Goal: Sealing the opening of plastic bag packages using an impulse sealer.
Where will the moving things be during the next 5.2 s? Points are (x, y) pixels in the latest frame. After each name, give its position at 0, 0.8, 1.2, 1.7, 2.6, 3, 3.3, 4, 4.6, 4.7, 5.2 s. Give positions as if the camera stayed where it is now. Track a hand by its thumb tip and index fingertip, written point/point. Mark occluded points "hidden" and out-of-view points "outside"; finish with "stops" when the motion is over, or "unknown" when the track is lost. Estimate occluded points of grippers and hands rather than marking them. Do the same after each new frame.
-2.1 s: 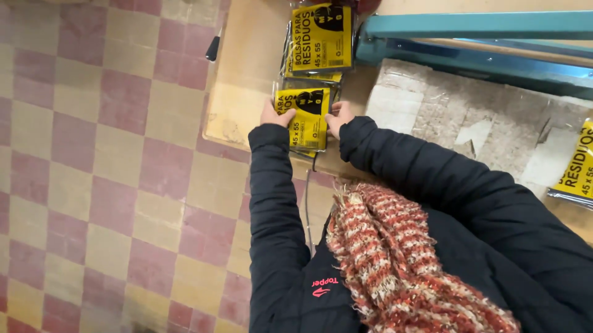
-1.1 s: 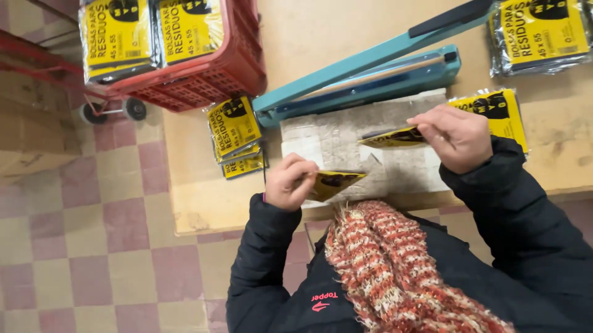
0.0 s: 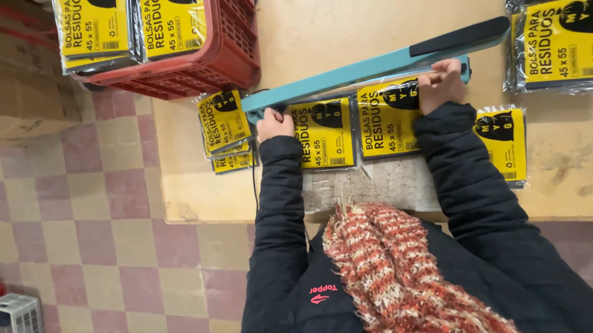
teal impulse sealer: (361, 77) (361, 77) (352, 75) (340, 86) (345, 85) (348, 82) (348, 77) (351, 86) stops
yellow trash bag packet: (322, 133) (318, 127) (322, 125) (311, 133) (311, 133) (316, 129) (319, 124) (324, 131) (340, 137) (348, 138) (492, 138)
yellow trash bag packet: (391, 118) (390, 116) (388, 117) (388, 117) (388, 117) (388, 117) (388, 117) (389, 113) (391, 125) (353, 133) (492, 134)
left hand: (287, 113)/(279, 120) (281, 112)/(275, 117) (281, 110)/(274, 120) (206, 142)/(203, 152) (243, 131)/(236, 141) (308, 131)/(283, 123) (310, 125)/(285, 116) (300, 124)/(292, 124) (320, 124)/(315, 113) (336, 128)/(316, 113) (258, 145)/(251, 144)
right hand: (425, 75)/(438, 67) (424, 77)/(438, 73) (391, 60)/(409, 58) (374, 68)/(393, 49) (382, 69)/(402, 58) (375, 64)/(392, 52) (391, 36)/(399, 31) (414, 94)/(423, 84) (408, 119)/(414, 107) (375, 128)/(384, 119) (481, 93)/(488, 72)

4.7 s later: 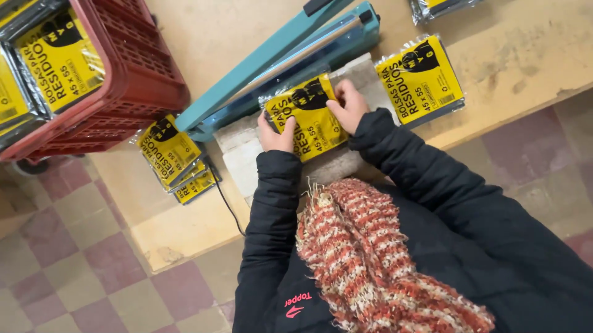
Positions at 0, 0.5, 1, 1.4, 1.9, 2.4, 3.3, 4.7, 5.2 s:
yellow trash bag packet: (304, 123) (436, 76) hidden hidden hidden hidden hidden hidden hidden
yellow trash bag packet: (307, 117) (431, 72) (422, 83) (428, 88) stops
yellow trash bag packet: hidden hidden (191, 139) (173, 150) (273, 159) (320, 157) (285, 135) (280, 129) (281, 124)
yellow trash bag packet: (168, 149) (168, 149) (187, 137) (167, 148) (266, 156) (318, 156) (340, 106) (337, 94) (335, 92)
left hand: (291, 118)/(267, 110) (222, 161)/(215, 162) (184, 158)/(179, 179) (172, 172)/(160, 180) (250, 168)/(239, 162) (276, 142)/(278, 138) (245, 133)/(241, 140) (301, 162)/(278, 123) (301, 139)/(269, 111)
right hand: (326, 104)/(332, 93) (411, 37)/(409, 16) (419, 32)/(415, 32) (287, 144)/(278, 135) (289, 143)/(274, 130) (341, 118)/(331, 123) (355, 64)/(355, 55) (343, 137)/(330, 93) (318, 106)/(305, 75)

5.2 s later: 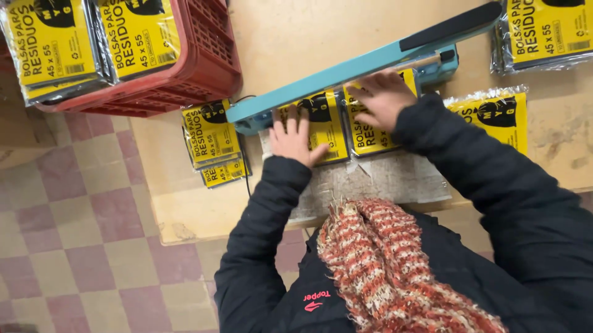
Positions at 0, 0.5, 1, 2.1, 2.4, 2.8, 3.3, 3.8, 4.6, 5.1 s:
teal impulse sealer: (345, 77) (326, 84) (323, 90) (321, 96) (322, 85) (324, 81) (318, 90) stops
yellow trash bag packet: (313, 128) (305, 131) (310, 138) (313, 141) (312, 131) (315, 125) (313, 122) (308, 125) (407, 130) hidden
yellow trash bag packet: (380, 113) (381, 110) (392, 118) (386, 114) (386, 114) (386, 114) (386, 114) (390, 92) (409, 126) (388, 130)
stack of yellow packets: (494, 121) (494, 121) (494, 121) (494, 121) (494, 121) (494, 121) (494, 121) (494, 121) (494, 121) (442, 131)
left hand: (329, 147)/(304, 111) (372, 160)/(379, 126) (378, 162)/(379, 132) (283, 149)/(274, 163) (290, 141)/(263, 141) (299, 133)/(269, 124) (298, 132)/(276, 121) (288, 130)/(279, 131) (388, 153)/(373, 124) (389, 172)/(396, 147)
right hand: (356, 120)/(352, 86) (370, 50)/(386, 33) (373, 58)/(386, 43) (369, 73)/(386, 51) (370, 64)/(390, 41) (372, 59)/(391, 39) (451, 31)/(432, 43) (410, 84)/(423, 65) (433, 115)/(439, 106) (403, 132)/(423, 119)

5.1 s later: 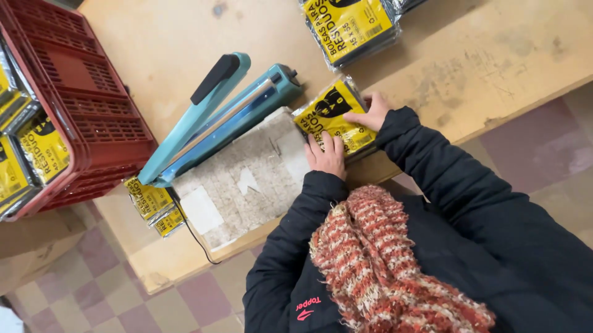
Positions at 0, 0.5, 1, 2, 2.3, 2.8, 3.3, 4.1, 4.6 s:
stack of yellow packets: (335, 120) (350, 120) (386, 119) outside outside outside outside outside hidden
left hand: (341, 159)/(336, 136) (343, 148)/(341, 136) (352, 117)/(330, 107) (460, 52)/(471, 36) outside outside outside (503, 37)/(488, 45) (301, 150)/(287, 142)
right hand: (349, 115)/(367, 95) (349, 124)/(343, 114) (380, 120)/(376, 110) (532, 40)/(555, 6) outside outside outside (472, 43)/(430, 62) (284, 140)/(283, 162)

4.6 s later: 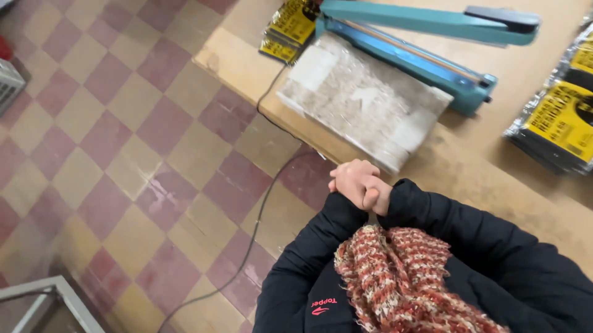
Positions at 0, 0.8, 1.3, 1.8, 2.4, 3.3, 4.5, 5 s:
small bunch of yellow packets: hidden hidden outside outside (225, 29) (290, 92) stops
left hand: (383, 187)/(376, 174) outside outside outside (213, 66)/(219, 56) outside unknown
right hand: (364, 169)/(345, 181) (334, 95)/(341, 77) (378, 117)/(377, 108) (389, 127)/(386, 124) (350, 112)/(348, 112) (348, 117)/(346, 118) outside outside

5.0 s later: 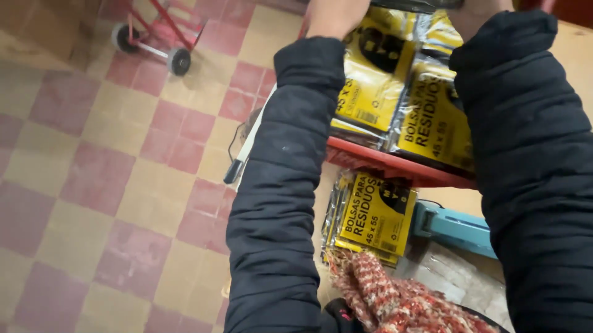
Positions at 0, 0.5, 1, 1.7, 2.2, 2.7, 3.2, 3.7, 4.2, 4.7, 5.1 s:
thick bunch of yellow packets: (408, 5) (380, 145) (351, 285) (382, 298) (385, 303) stops
yellow trash bag packet: hidden hidden hidden (324, 258) (305, 235) (416, 269) outside outside outside (515, 287) (520, 287)
yellow trash bag packet: hidden hidden hidden hidden hidden hidden (322, 235) (385, 270) (488, 325) (453, 261) (442, 259)

